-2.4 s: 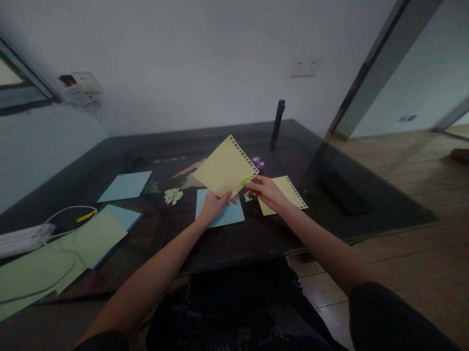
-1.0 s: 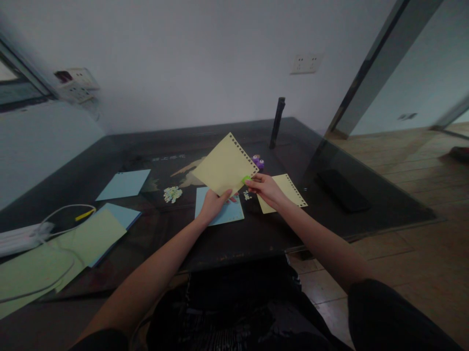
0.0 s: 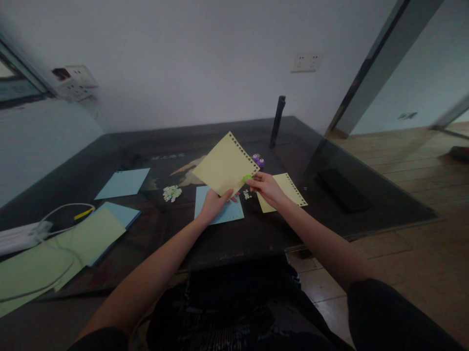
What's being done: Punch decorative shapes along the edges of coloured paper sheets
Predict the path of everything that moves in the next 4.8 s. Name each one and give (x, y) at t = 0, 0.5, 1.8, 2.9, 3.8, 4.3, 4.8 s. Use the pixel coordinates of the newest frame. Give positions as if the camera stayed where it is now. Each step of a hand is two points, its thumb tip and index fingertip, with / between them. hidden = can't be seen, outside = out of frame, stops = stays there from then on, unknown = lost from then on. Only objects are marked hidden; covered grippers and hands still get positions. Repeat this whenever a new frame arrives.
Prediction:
yellow paper sheet with punched edge: (226, 166) (226, 166) (221, 165) (222, 165) (217, 163) stops
green craft punch: (246, 178) (248, 178) (248, 182) (253, 180) (258, 170) (265, 156) (263, 159)
left hand: (233, 190)/(236, 197) (234, 191)/(237, 197) (228, 186)/(233, 194) stops
right hand: (245, 181)/(248, 180) (246, 181)/(249, 180) (247, 183)/(246, 184) (254, 171)/(249, 186) (253, 174)/(254, 167) (261, 158)/(264, 159) (252, 166)/(255, 163)

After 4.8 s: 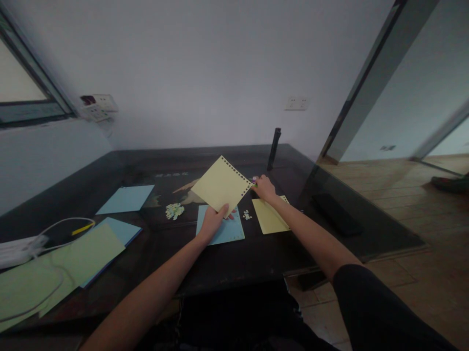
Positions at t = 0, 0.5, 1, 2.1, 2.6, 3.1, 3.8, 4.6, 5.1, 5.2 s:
yellow paper sheet with punched edge: (221, 186) (227, 185) (234, 188) (278, 210) (276, 212) (276, 215) (277, 214) (281, 212) stops
left hand: (229, 204)/(233, 214) (231, 206)/(233, 211) (234, 208)/(233, 213) (262, 220)/(257, 205) (263, 230)/(260, 208) (263, 230)/(262, 209) (265, 232)/(266, 210) (217, 212)/(216, 202) stops
right hand: (252, 187)/(254, 185) (256, 178)/(253, 184) (254, 197)/(256, 195) (292, 211)/(293, 206) (291, 210)/(292, 205) (294, 211)/(294, 206) (295, 212)/(293, 208) (229, 208)/(230, 200) stops

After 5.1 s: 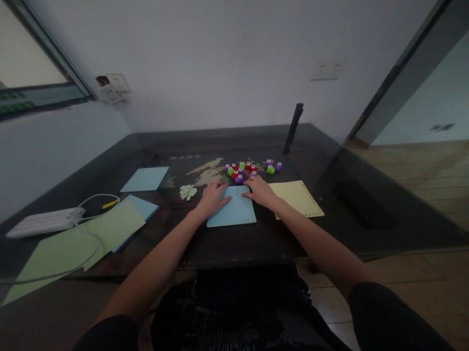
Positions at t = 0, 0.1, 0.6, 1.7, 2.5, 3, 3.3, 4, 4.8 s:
blue paper sheet with punched edge: (232, 206) (232, 206) (233, 206) (239, 178) (239, 175) (251, 159) (275, 143) (282, 152) (277, 153)
purple craft punch: (239, 179) (239, 179) (239, 179) (239, 179) (239, 179) (239, 179) (239, 179) (239, 176) (254, 184)
left hand: (230, 197)/(229, 186) (230, 197)/(229, 186) (226, 195)/(228, 188) (224, 186)/(222, 190) (224, 183)/(223, 187) (221, 178)/(225, 185) (229, 188)/(231, 190) (240, 180)/(239, 175) (254, 182)/(255, 179)
right hand: (242, 195)/(243, 186) (242, 195)/(243, 187) (244, 195)/(245, 187) (250, 176)/(250, 174) (248, 186)/(247, 184) (256, 176)/(257, 172) (271, 161)/(274, 157) (274, 173)/(276, 175) (271, 172)/(272, 175)

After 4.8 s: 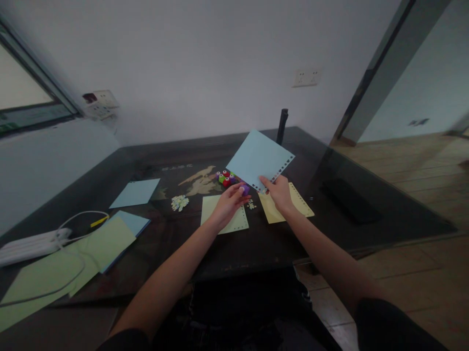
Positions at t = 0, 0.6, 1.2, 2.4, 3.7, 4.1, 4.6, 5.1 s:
blue paper sheet with punched edge: (259, 160) (250, 164) stops
right hand: (260, 177)/(262, 180) (256, 181)/(256, 181) (252, 187)/(254, 185) stops

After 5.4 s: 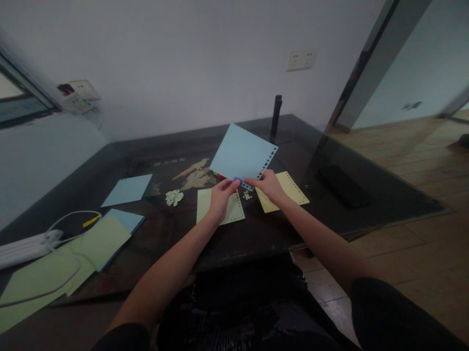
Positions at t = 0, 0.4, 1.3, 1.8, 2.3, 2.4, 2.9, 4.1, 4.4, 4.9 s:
blue paper sheet with punched edge: (243, 154) (247, 165) (247, 165) (249, 161) (250, 158) (252, 156) (257, 151) (250, 158) (252, 166) (264, 159)
purple craft punch: (237, 181) (238, 183) (239, 183) (242, 183) (242, 183) (243, 183) (244, 193) (240, 189) (236, 186) (234, 182)
left hand: (240, 181)/(240, 183) (241, 182)/(241, 181) (242, 183)/(242, 181) (244, 183)/(244, 185) (246, 185)/(244, 182) (247, 186)/(244, 181) (246, 196)/(249, 186) (238, 182)/(244, 186) (235, 179)/(239, 181) (241, 184)/(240, 179)
right hand: (244, 180)/(245, 176) (243, 180)/(245, 176) (247, 174)/(248, 170) (248, 175)/(249, 170) (249, 173)/(250, 168) (251, 171)/(252, 167) (255, 167)/(257, 163) (259, 165)/(260, 159) (263, 171)/(265, 161) (276, 163)/(277, 158)

